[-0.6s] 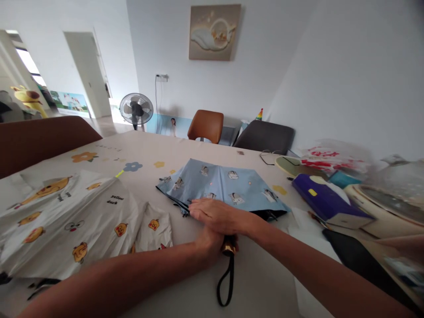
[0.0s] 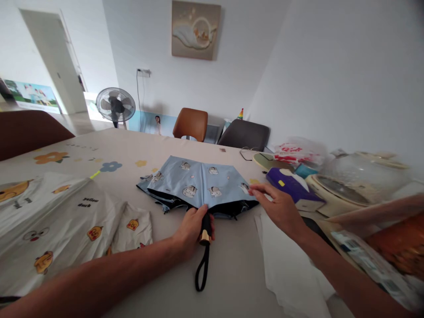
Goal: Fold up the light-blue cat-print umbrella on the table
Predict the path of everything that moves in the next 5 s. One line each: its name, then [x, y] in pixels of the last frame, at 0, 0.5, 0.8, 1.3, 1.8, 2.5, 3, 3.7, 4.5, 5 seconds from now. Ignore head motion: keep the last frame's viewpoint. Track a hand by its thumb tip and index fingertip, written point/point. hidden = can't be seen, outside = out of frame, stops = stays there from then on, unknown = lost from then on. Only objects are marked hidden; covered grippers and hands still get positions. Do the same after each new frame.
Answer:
light-blue cat-print umbrella: [202, 185] [201, 186] [202, 186] [201, 185] [201, 184] [198, 183] [185, 187] [192, 185] [192, 187] [198, 182]
right hand: [254, 190]/[249, 188] [250, 205]/[246, 206] [245, 210]/[240, 207] [237, 207]/[233, 203] [250, 184]/[249, 186] [225, 150]/[228, 153] [192, 154]/[190, 162] [199, 175]/[196, 168] [197, 180]/[193, 172] [156, 192]/[160, 178]

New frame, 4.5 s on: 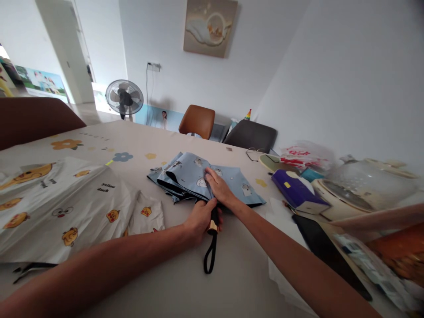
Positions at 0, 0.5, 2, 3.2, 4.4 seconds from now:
right hand: [207, 175]/[203, 168] [167, 183]/[170, 171] [188, 159]/[187, 161] [236, 157]/[235, 162] [215, 160]/[220, 165]

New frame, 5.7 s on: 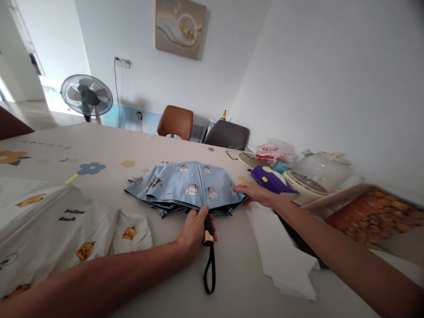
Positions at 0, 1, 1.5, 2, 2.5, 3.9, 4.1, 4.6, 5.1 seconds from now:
light-blue cat-print umbrella: [195, 185] [194, 182] [190, 184] [191, 184] [190, 183] [207, 190] [207, 189] [188, 188] [186, 181]
left hand: [206, 206]/[210, 217] [205, 205]/[209, 214] [204, 205]/[211, 214] [202, 206]/[208, 212] [203, 207]/[203, 211] [207, 207]/[202, 221] [210, 206]/[202, 220] [199, 193]/[200, 207] [198, 196]/[201, 206]
right hand: [232, 188]/[236, 193] [220, 150]/[218, 151] [195, 169]/[196, 176] [199, 165]/[192, 174] [194, 183]/[195, 174] [187, 183]/[184, 185] [189, 181]/[188, 185] [177, 171]/[176, 174] [157, 183]/[160, 179]

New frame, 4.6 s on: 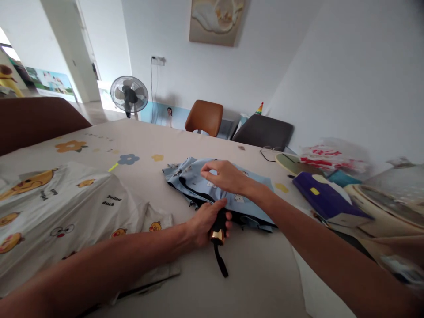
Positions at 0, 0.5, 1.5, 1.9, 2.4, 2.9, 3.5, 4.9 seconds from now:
light-blue cat-print umbrella: [216, 191] [214, 183] [219, 183] [219, 184] [221, 186] [221, 186] [222, 184] [216, 184]
right hand: [206, 171]/[203, 174] [183, 181]/[186, 177] [234, 160]/[241, 166] [256, 169]/[261, 181] [267, 198]/[271, 203] [283, 189]/[267, 184] [253, 195]/[250, 191] unknown

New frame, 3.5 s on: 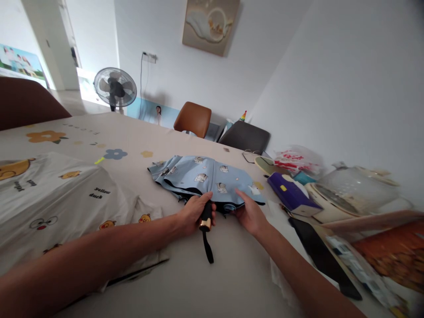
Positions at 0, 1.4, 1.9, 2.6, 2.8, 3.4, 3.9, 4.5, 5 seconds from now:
light-blue cat-print umbrella: [209, 179] [204, 179] [205, 180] [199, 177] [196, 177] [193, 178] [194, 178] [196, 178] [205, 182]

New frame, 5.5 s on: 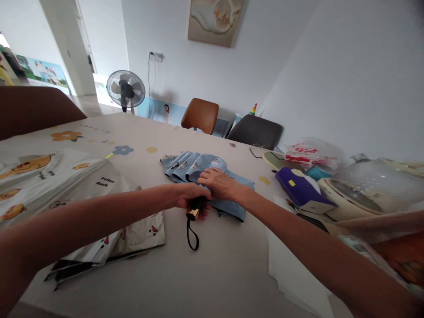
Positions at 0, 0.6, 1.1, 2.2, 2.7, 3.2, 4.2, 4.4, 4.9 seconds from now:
light-blue cat-print umbrella: [207, 177] [199, 177] [194, 177] [193, 176] [195, 174] [197, 173] [201, 170] stops
left hand: [211, 199]/[210, 201] [205, 201]/[203, 200] [202, 200]/[199, 203] [201, 200]/[199, 208] unknown
right hand: [205, 191]/[200, 187] [201, 187]/[192, 190] [198, 171]/[187, 169] [193, 172]/[182, 172] [198, 192]/[186, 193] [205, 194]/[196, 180] [239, 172]/[238, 174] [242, 171]/[242, 178] [234, 170]/[222, 172]

